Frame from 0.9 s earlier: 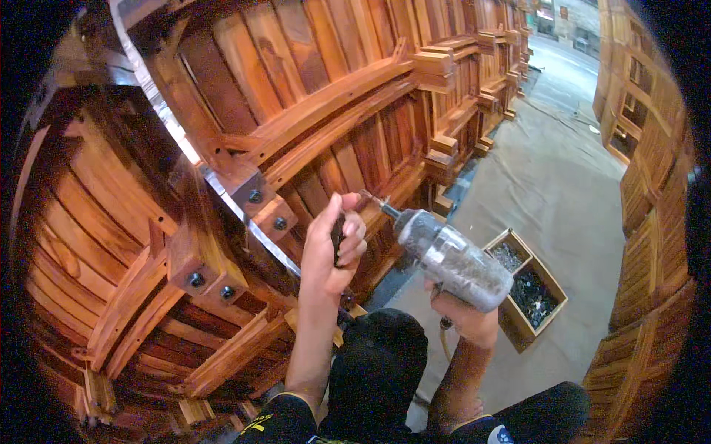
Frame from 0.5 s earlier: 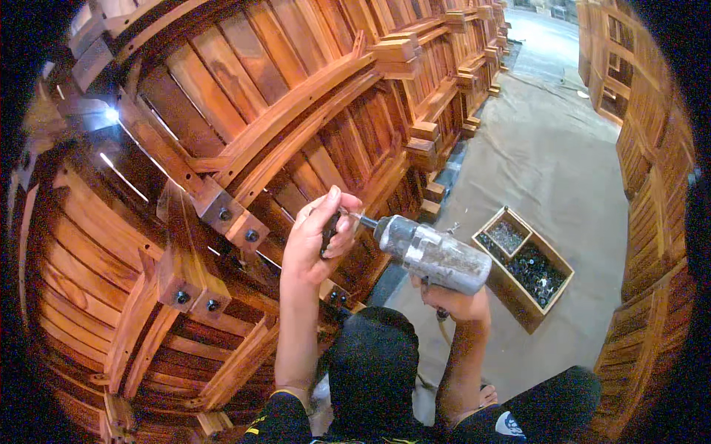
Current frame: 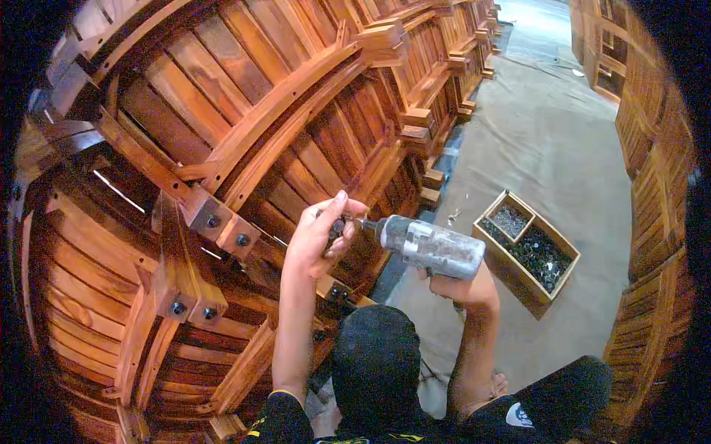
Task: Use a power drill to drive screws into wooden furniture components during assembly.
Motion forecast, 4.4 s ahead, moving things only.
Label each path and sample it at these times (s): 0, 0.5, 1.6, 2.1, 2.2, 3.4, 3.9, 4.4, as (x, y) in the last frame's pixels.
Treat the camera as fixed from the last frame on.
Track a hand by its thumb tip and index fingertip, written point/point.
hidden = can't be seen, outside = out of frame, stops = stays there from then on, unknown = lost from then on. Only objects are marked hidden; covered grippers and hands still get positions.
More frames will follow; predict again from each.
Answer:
silver pneumatic drill: (431, 248) (436, 228) (495, 239) (499, 233) (499, 232) (504, 219) (507, 213) (509, 187)
handful of black plastic caps: (336, 229) (355, 213) (429, 263) (432, 234) (432, 233) (445, 201) (454, 192) (456, 181)
left hand: (342, 194)/(359, 211) (355, 179)/(372, 189) (425, 249)/(434, 252) (433, 218)/(443, 219) (434, 217)/(443, 217) (443, 181)/(453, 184) (456, 171)/(464, 181) (456, 159)/(464, 166)
right hand: (434, 280)/(421, 254) (433, 261)/(426, 235) (480, 265)/(480, 252) (489, 258)/(483, 249) (490, 259)/(483, 249) (500, 246)/(495, 237) (504, 238)/(495, 226) (502, 209)/(501, 208)

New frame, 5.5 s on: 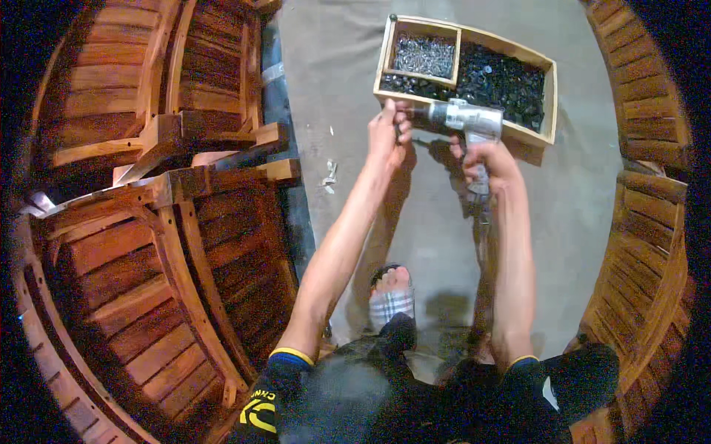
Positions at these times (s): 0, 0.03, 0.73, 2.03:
silver pneumatic drill: (467, 119) (460, 131) (337, 185) (338, 154)
handful of black plastic caps: (397, 130) (390, 141) (290, 209) (285, 255)
left hand: (390, 103)/(403, 110) (381, 110)/(396, 117) (282, 190)/(287, 182) (288, 231)/(296, 225)
right hand: (469, 165)/(460, 149) (464, 176)/(455, 160) (335, 214)/(328, 203) (333, 175)/(330, 169)

